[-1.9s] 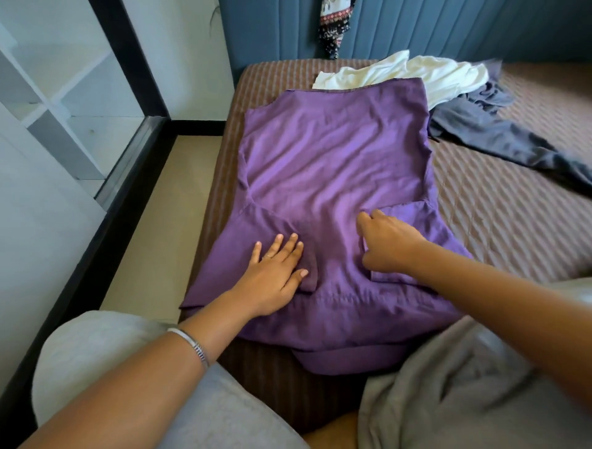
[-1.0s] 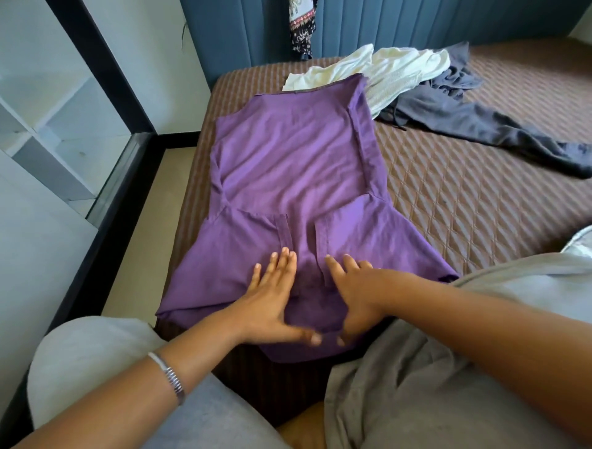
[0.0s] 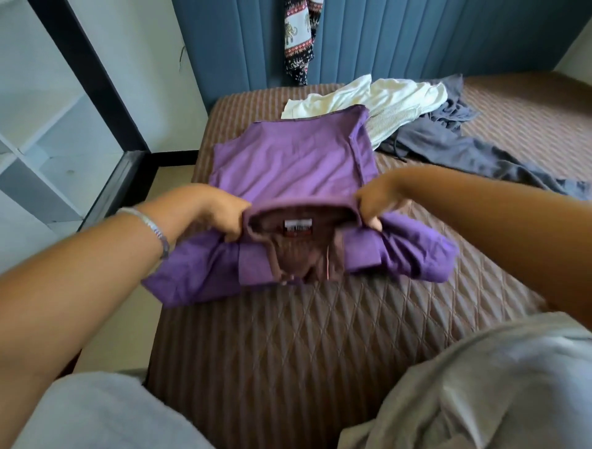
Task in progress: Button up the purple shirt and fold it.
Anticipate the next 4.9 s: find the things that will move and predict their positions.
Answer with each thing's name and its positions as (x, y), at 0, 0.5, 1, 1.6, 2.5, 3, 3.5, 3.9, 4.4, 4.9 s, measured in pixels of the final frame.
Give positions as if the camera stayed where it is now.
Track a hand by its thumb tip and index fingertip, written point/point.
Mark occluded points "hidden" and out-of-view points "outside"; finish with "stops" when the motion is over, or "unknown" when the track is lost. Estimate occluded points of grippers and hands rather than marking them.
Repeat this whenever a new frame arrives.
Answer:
purple button-up shirt: (301, 199) (296, 177) (302, 205) (306, 256) (310, 261) (304, 260) (311, 261) (310, 252) (309, 250) (310, 256)
left hand: (227, 241)/(238, 239) (260, 256)/(269, 207) (253, 284)/(288, 250) (278, 285)/(262, 254) (199, 220)/(194, 211) (320, 193)/(306, 183) (332, 204)/(323, 191) (259, 191)/(260, 169) (251, 194)/(246, 170) (243, 180)/(242, 177)
right hand: (382, 231)/(368, 231) (332, 244)/(333, 209) (367, 262)/(348, 239) (363, 286)/(363, 249) (248, 235)/(256, 209) (323, 198)/(337, 199) (389, 198)/(402, 183) (352, 187)/(348, 163) (349, 191)/(339, 151) (359, 172)/(353, 173)

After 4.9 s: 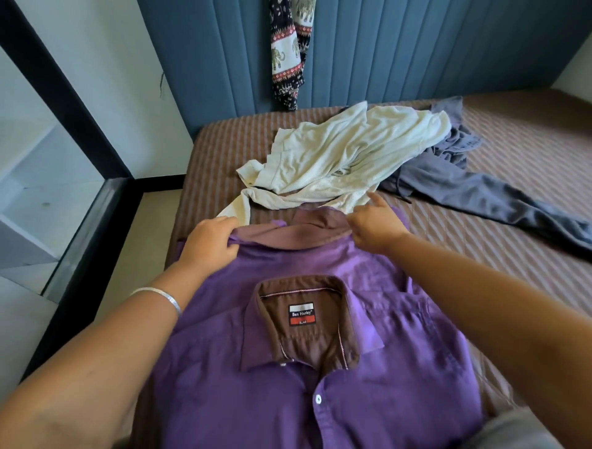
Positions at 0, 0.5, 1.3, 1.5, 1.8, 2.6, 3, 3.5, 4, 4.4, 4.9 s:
purple button-up shirt: (310, 333) (309, 375) (311, 348) (308, 345) (309, 340) (317, 385) (315, 394) (314, 365) (323, 390) (315, 398) (326, 377)
left hand: (229, 244)/(228, 241) (284, 308)/(293, 295) (233, 209)/(234, 210) (221, 209)/(228, 213) (215, 210)/(226, 206) (303, 350)/(305, 315) (308, 379)/(322, 375) (280, 396)/(305, 334) (292, 394)/(312, 334) (256, 376)/(268, 361) (173, 328)/(185, 297)
right hand: (362, 227)/(355, 227) (333, 302)/(328, 240) (348, 246)/(334, 237) (329, 253)/(329, 244) (345, 209)/(347, 204) (388, 345)/(377, 315) (376, 393)/(345, 381) (331, 404)/(314, 337) (349, 376)/(324, 340) (312, 341)/(317, 337) (268, 377)/(272, 325)

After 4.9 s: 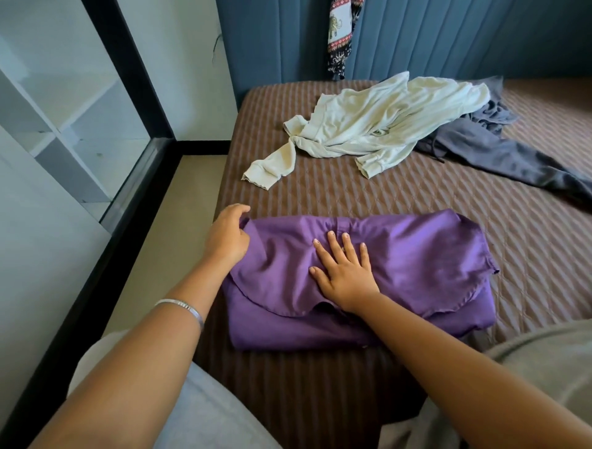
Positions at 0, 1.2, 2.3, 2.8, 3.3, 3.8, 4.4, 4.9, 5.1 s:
purple button-up shirt: (361, 280) (352, 280) (360, 278) (357, 277) (351, 275) (349, 276) (353, 278) (335, 279) (323, 274)
left hand: (235, 229)/(245, 208) (203, 236)/(220, 235) (367, 296)/(386, 264) (424, 251)/(414, 229) (438, 237)/(414, 212) (433, 245)/(408, 215) (422, 309)/(375, 257) (401, 222)/(382, 243) (381, 257)/(369, 235)
right hand: (315, 267)/(316, 237) (233, 297)/(235, 304) (475, 265)/(486, 266) (485, 238)/(482, 253) (471, 220)/(456, 195) (461, 226)/(456, 225) (458, 254)/(444, 254) (426, 208)/(419, 208) (438, 207)/(430, 199)

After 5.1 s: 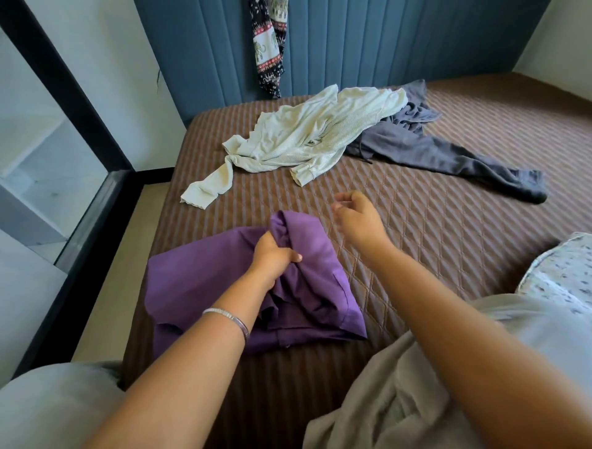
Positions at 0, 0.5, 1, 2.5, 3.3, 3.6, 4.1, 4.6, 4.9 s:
purple button-up shirt: (250, 282) (252, 288) (240, 286) (179, 303) (231, 287) (230, 289) (236, 293) (239, 282) (301, 181)
left hand: (302, 259)/(292, 240) (285, 263)/(282, 264) (266, 255)/(272, 268) (153, 256)/(159, 271) (205, 331)/(214, 310) (182, 303)/(182, 300) (213, 265)/(187, 249) (216, 271)/(226, 264) (267, 166)/(275, 162)
right hand: (339, 206)/(334, 199) (323, 241)/(325, 239) (278, 250)/(281, 244) (186, 269)/(223, 253) (253, 307)/(254, 284) (258, 321)/(281, 276) (239, 273)/(262, 238) (268, 259)/(262, 262) (341, 153)/(330, 160)

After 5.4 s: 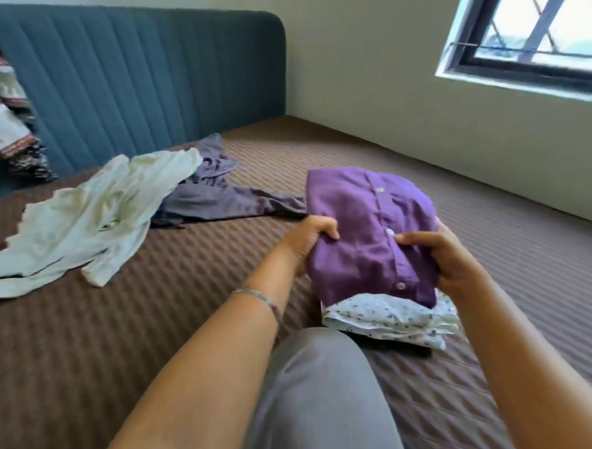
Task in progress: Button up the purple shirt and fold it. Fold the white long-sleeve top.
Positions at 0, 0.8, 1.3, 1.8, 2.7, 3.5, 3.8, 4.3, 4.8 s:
purple button-up shirt: (370, 236) (394, 285) (385, 294) (360, 278) stops
white long-sleeve top: (92, 211) (92, 211) (92, 211) (92, 211) (92, 211) (97, 246) (81, 305) (85, 351) (87, 338)
left hand: (343, 242)/(348, 236) (409, 270)/(343, 283) (384, 292)/(366, 257) (281, 268)/(264, 236) (59, 332)/(39, 329) (73, 350)/(33, 322) (80, 411)/(91, 399) outside (155, 345)/(165, 328)
right hand: (394, 244)/(392, 215) (401, 248)/(392, 228) (381, 274)/(393, 258) (337, 255)/(348, 222) (96, 266)/(81, 238) (93, 350)/(112, 330) (93, 426)/(100, 414) (177, 311)/(163, 307) (190, 336)/(180, 312)

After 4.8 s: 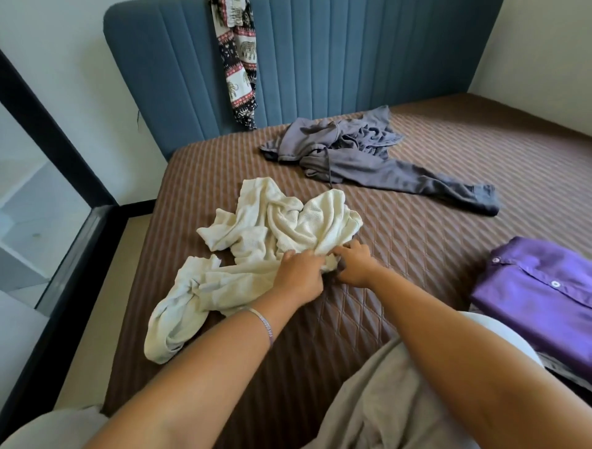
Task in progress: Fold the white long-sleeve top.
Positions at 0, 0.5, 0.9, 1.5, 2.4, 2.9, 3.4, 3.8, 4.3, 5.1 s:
white long-sleeve top: (268, 245) (244, 172) (200, 84) (196, 105) (241, 246) (263, 316) (230, 144) (228, 157) (228, 262) (260, 280)
left hand: (316, 268)/(324, 259) (211, 122)/(209, 83) outside outside unknown
right hand: (338, 274)/(332, 252) (309, 120)/(308, 115) outside outside unknown

